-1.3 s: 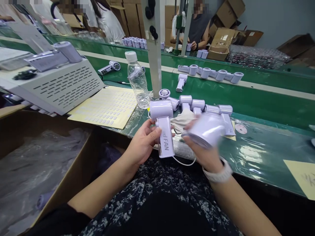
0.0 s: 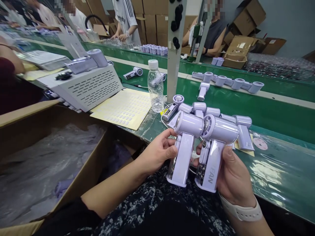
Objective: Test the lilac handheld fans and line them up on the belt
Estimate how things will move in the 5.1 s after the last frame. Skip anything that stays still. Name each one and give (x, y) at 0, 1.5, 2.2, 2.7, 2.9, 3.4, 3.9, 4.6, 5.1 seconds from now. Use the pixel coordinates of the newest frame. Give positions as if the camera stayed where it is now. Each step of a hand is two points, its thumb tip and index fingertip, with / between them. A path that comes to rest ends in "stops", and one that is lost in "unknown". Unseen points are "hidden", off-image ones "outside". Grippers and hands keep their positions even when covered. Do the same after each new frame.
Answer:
lilac handheld fan: (184, 146) (165, 134) hidden hidden hidden hidden hidden hidden hidden
lilac handheld fan: (214, 149) hidden outside outside stops
lilac handheld fan: (181, 111) (181, 111) (179, 112) (153, 143) (155, 142) (161, 126) (160, 125) (152, 124) (158, 136)
lilac handheld fan: (203, 90) (203, 90) (203, 90) (203, 90) (209, 73) (173, 120) (170, 117) (157, 114) (167, 119)
white charging cable: (164, 122) (164, 122) (164, 122) (164, 122) (164, 122) (194, 173) (195, 182) (170, 184) (171, 184)
left hand: (181, 150)/(182, 138) (167, 124)/(157, 96) (180, 119)/(175, 116) (158, 144)/(159, 140) (154, 136)/(163, 137) (149, 116)/(169, 120) (141, 117)/(167, 125) (131, 112)/(161, 124) (134, 139)/(170, 139)
right hand: (226, 143)/(208, 141) (290, 184)/(267, 128) outside unknown

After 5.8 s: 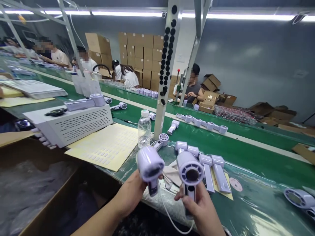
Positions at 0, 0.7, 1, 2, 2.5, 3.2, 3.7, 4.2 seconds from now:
lilac handheld fan: (151, 169) (159, 182) (158, 181) (161, 178) (161, 179) (169, 197) (165, 191) (175, 199)
lilac handheld fan: (190, 178) (192, 185) (192, 187) (195, 189) (195, 191) (196, 207) (202, 208) (202, 200)
left hand: (150, 172)/(159, 170) (164, 204)/(165, 186) (163, 201)/(166, 177) (167, 191)/(169, 178) (168, 187)/(164, 177) (165, 203)/(166, 184) (166, 191)/(173, 187) (173, 209)/(173, 180)
right hand: (181, 196)/(178, 183) (186, 196)/(183, 185) (189, 197)/(183, 189) (195, 193)/(187, 193) (199, 190)/(186, 194) (204, 201)/(188, 193) (207, 195)/(197, 208) (208, 189)/(200, 180)

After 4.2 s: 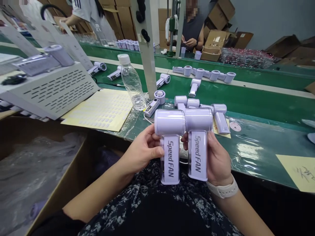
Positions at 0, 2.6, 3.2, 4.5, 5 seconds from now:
lilac handheld fan: (170, 143) (155, 150) (202, 147) hidden hidden
lilac handheld fan: (198, 141) (207, 137) (217, 131) hidden hidden
lilac handheld fan: (195, 87) (195, 87) (195, 87) (195, 87) (210, 66)
left hand: (166, 150)/(168, 129) (160, 133)/(157, 107) (181, 139)/(176, 113) unknown
right hand: (205, 130)/(198, 125) (214, 126)/(208, 118) (216, 134)/(202, 135) (217, 105)/(217, 104) (195, 93)/(198, 91)

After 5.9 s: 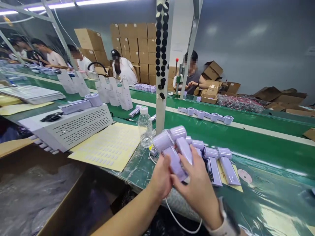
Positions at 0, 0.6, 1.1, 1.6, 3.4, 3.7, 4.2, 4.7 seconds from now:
lilac handheld fan: (182, 144) (153, 156) (171, 154) (167, 153) (193, 167) (210, 178) (196, 179) (199, 180)
lilac handheld fan: (169, 153) (141, 174) (151, 169) (145, 174) (166, 181) (167, 174) (173, 180) (173, 182)
white charging cable: (185, 229) (188, 231) outside outside (191, 235) stops
left hand: (166, 152)/(177, 145) (128, 169)/(151, 171) (133, 161)/(162, 168) (124, 175)/(158, 174) (168, 182)/(173, 175) (176, 192)/(176, 167) (180, 200)/(178, 187) (178, 200)/(180, 180)
right hand: (176, 173)/(178, 153) (188, 168)/(189, 174) (167, 206)/(170, 224) (167, 207)/(168, 227) (185, 198)/(184, 175) (205, 194)/(199, 179) (192, 194)/(189, 177) (196, 195)/(190, 181)

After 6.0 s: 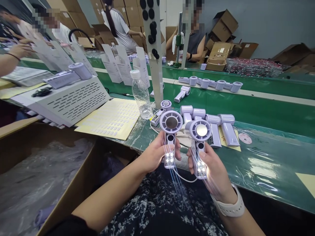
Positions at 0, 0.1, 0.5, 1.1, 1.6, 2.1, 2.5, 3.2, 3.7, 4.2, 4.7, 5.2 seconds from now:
lilac handheld fan: (200, 146) (201, 146) (205, 153) (199, 154) (201, 169) (214, 161) (213, 156) (214, 184) (226, 164) (236, 148) (256, 128) hidden
lilac handheld fan: (170, 137) (172, 139) (178, 148) (174, 146) (170, 151) (179, 151) (185, 152) (178, 170) (172, 166) (163, 160) (239, 121) hidden
left hand: (177, 146)/(175, 140) (180, 146)/(174, 137) (173, 144)/(173, 141) (172, 138)/(185, 145) (168, 139)/(184, 148) (178, 153)/(184, 143) (182, 159)/(183, 141) (180, 160)/(185, 161) unknown
right hand: (198, 150)/(193, 149) (200, 148)/(195, 147) (211, 149)/(196, 145) (203, 150)/(195, 141) (209, 171)/(200, 141) (223, 151)/(209, 154) (217, 144)/(209, 137) (202, 193)/(211, 166) unknown

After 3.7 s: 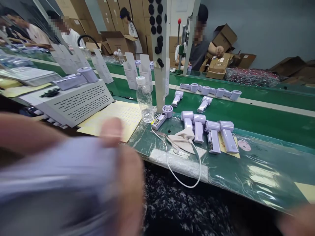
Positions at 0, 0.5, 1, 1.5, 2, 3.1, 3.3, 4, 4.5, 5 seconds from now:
lilac handheld fan: (226, 165) (235, 151) (254, 133) hidden hidden hidden hidden hidden hidden hidden
lilac handheld fan: (175, 165) (169, 156) (239, 126) hidden hidden hidden hidden hidden hidden hidden
lilac handheld fan: (205, 104) (205, 104) (205, 104) (205, 104) (191, 88) (162, 129) (163, 124) (158, 127) (163, 130) (175, 119)
lilac handheld fan: (177, 98) (177, 98) (177, 98) (177, 98) (173, 79) (148, 135) (150, 130) (147, 136) (151, 144) (175, 148)
white charging cable: (185, 186) (185, 186) (185, 186) (185, 186) (185, 186) (186, 187) (180, 185) (162, 204) (162, 201) (188, 182)

